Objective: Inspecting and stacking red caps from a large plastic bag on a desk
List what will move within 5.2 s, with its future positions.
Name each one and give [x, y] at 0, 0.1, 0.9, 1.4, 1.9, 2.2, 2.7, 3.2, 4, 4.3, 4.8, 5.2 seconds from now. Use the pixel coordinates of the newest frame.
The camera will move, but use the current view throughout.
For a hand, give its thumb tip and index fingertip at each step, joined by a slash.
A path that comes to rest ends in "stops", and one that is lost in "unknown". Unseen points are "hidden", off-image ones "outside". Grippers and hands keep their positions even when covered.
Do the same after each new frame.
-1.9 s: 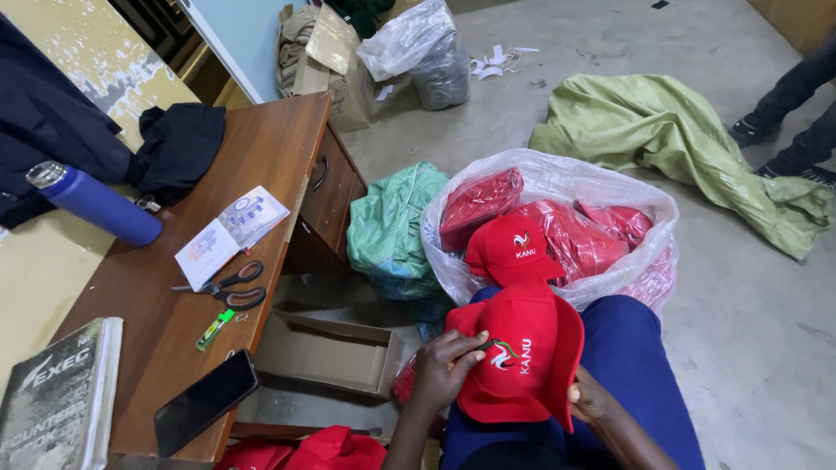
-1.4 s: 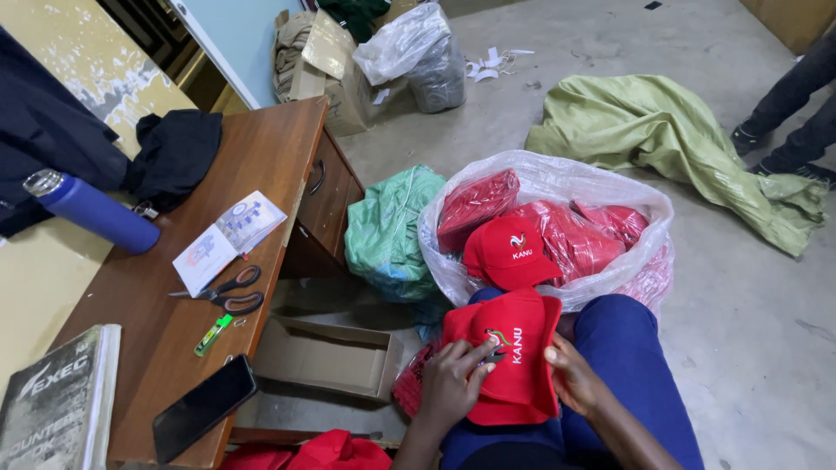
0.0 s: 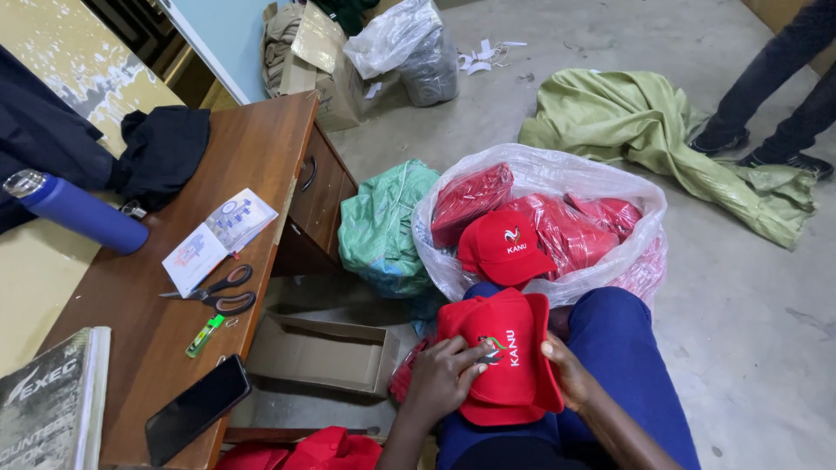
small thread snips: [486, 359] [485, 360] [490, 358] [496, 363] [503, 361] [504, 359] [504, 353] [504, 354] [506, 351] [505, 346] [504, 346] [504, 362]
left hand: [481, 365]/[491, 343] [484, 366]/[494, 345] [485, 363]/[492, 348] [495, 369]/[499, 345] [504, 368]/[505, 344] [501, 367]/[506, 345] [500, 365]/[507, 345] [502, 364]/[507, 344] [502, 362]/[502, 336] [502, 357]/[504, 336] [503, 357]/[502, 335] [506, 366]/[507, 342]
right hand: [541, 346]/[511, 321] [540, 346]/[509, 321] [539, 348]/[510, 319] [538, 346]/[508, 326] [542, 351]/[520, 324] [540, 353]/[518, 324] [542, 350]/[520, 324] [540, 356]/[518, 324] [541, 365]/[519, 324] [540, 366]/[518, 323] [541, 365]/[519, 324] [550, 333]/[522, 319]

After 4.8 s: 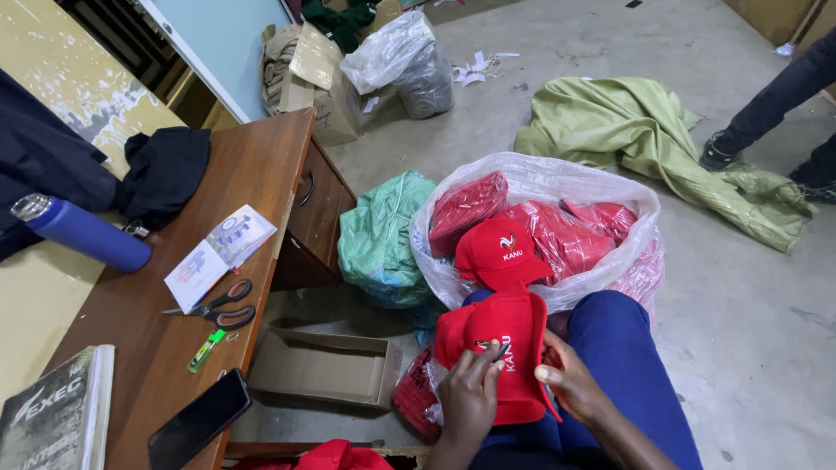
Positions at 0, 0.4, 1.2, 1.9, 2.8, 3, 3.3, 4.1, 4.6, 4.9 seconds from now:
red KANU cap: [504, 355] [509, 351] [505, 353] [507, 351] [534, 277] [523, 246] [507, 253] stops
red KANU cap: [448, 330] [448, 330] [448, 330] [448, 330] [448, 330] [448, 330] [448, 330] [455, 305] [504, 332] [503, 345]
small thread snips: [500, 352] [500, 368] [501, 369] [505, 366] [496, 376] [503, 379] [507, 406] [443, 371] [460, 362] [470, 357]
left hand: [499, 363]/[497, 341] [503, 372]/[503, 348] [500, 377]/[504, 355] [503, 375]/[507, 353] [520, 387]/[499, 347] [525, 399]/[502, 356] [501, 424]/[508, 387] [459, 355]/[454, 343] [538, 397]/[527, 352] [484, 361]/[469, 323]
right hand: [536, 370]/[514, 330] [546, 338]/[518, 325] [542, 338]/[515, 325] [542, 339]/[516, 327] [600, 292]/[582, 279] [575, 257]/[576, 255] [529, 273]/[527, 271] [544, 319]/[540, 324] [540, 370]/[517, 335] [531, 356]/[505, 325]

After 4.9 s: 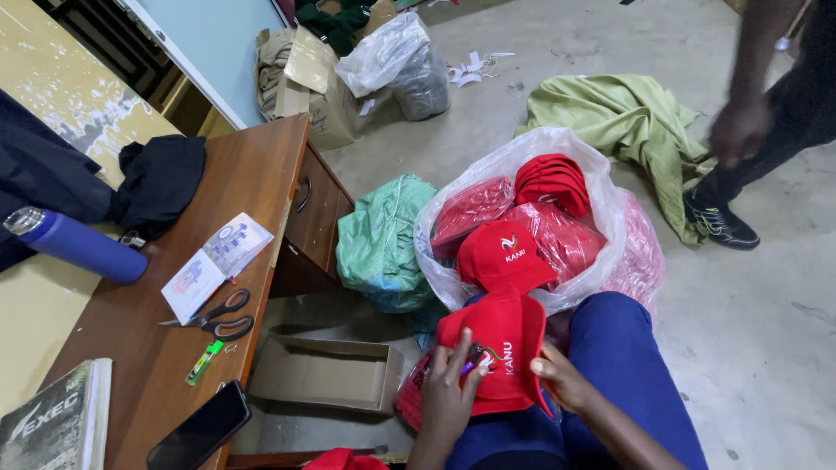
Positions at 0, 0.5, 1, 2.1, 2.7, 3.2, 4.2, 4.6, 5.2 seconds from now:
red KANU cap: [503, 351] [483, 353] [486, 353] [482, 355] [487, 355] [485, 357] [486, 360] [489, 363] [492, 363]
small thread snips: [470, 364] [489, 373] [491, 368] [489, 363] [493, 374] [492, 370] [497, 377] [496, 373] [497, 380]
left hand: [484, 368]/[468, 330] [491, 382]/[488, 359] [490, 376]/[489, 354] [484, 369]/[491, 357] [492, 381]/[492, 361] [488, 379]/[493, 361] [493, 386]/[492, 366] stops
right hand: [531, 363]/[505, 330] [525, 352]/[502, 335] [518, 360]/[504, 353] [517, 361]/[498, 346] [521, 344]/[500, 343] [519, 348]/[508, 357] [526, 334]/[501, 332] [533, 332]/[508, 330] [525, 357]/[503, 335]

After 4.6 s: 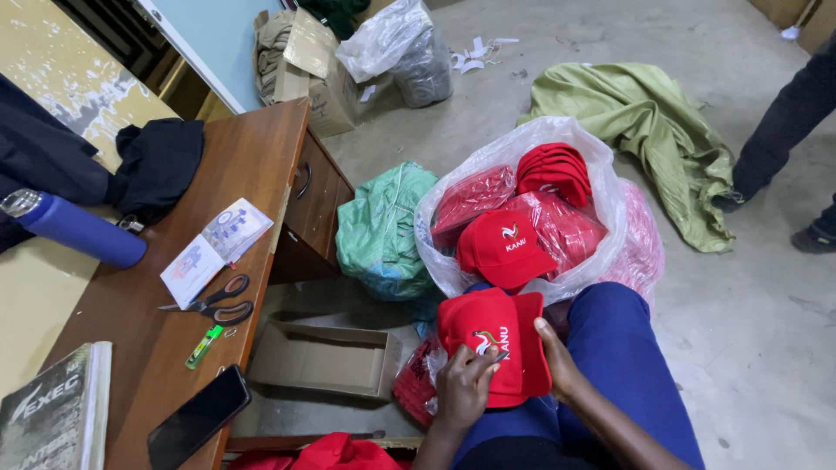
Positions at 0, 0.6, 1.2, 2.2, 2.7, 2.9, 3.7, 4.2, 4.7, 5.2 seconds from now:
red KANU cap: [499, 345] [500, 343] [498, 343] [497, 345] [497, 345] [499, 346] [503, 343] [514, 310] [508, 243] [510, 242]
red KANU cap: [448, 313] [448, 313] [448, 313] [448, 313] [448, 313] [448, 313] [448, 313] [448, 313] [448, 313] [478, 310]
small thread snips: [498, 358] [498, 365] [480, 358] [478, 359] [480, 356] [480, 356] hidden hidden hidden hidden
left hand: [494, 365]/[498, 348] [495, 371]/[496, 349] [479, 365]/[484, 344] [479, 360]/[487, 351] [478, 358]/[486, 347] [476, 357]/[485, 343] [457, 354]/[457, 331] [457, 351]/[456, 327] [484, 396]/[500, 370] [458, 359]/[471, 330]
right hand: [535, 318]/[510, 316] [527, 342]/[505, 321] [523, 345]/[505, 324] [520, 344]/[503, 322] [519, 346]/[503, 322] [521, 344]/[503, 322] [532, 331]/[508, 320] [574, 306]/[552, 290] [540, 247]/[536, 246] [539, 329]/[527, 323]

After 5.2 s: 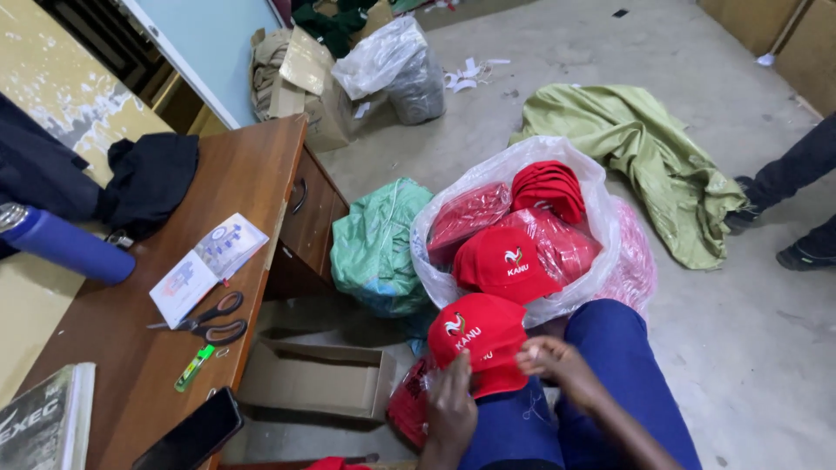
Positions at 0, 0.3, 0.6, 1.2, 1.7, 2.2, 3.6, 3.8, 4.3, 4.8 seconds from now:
red KANU cap: [474, 333] [495, 339] [501, 351] [498, 358] [498, 358] [498, 358] [499, 359] [498, 359] [489, 356] [488, 356]
small thread snips: hidden hidden hidden [466, 378] [466, 374] [467, 369] [467, 368] [467, 366] [489, 372] [489, 371]
left hand: [454, 384]/[468, 354] [519, 406]/[527, 379] [466, 367]/[470, 355] [470, 384]/[467, 353] [470, 377]/[468, 351] [468, 376]/[469, 351] [466, 377]/[468, 355] [467, 373]/[470, 354] [491, 381]/[489, 359] [489, 381]/[489, 359]
right hand: [535, 351]/[523, 345] [541, 381]/[511, 361] [532, 380]/[515, 338] [536, 385]/[505, 348] [535, 385]/[505, 351] [536, 387]/[505, 352] [537, 394]/[500, 359] [535, 392]/[504, 355] [520, 379]/[502, 349] [519, 384]/[500, 353]

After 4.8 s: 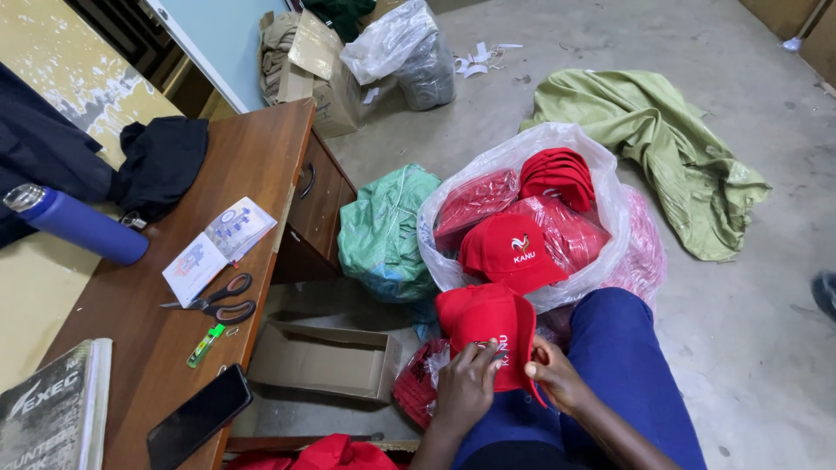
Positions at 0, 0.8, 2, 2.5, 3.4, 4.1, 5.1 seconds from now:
right hand: [526, 368]/[508, 337] [527, 366]/[506, 336] [531, 356]/[507, 334] [530, 346]/[506, 329] [530, 341]/[507, 333] stops

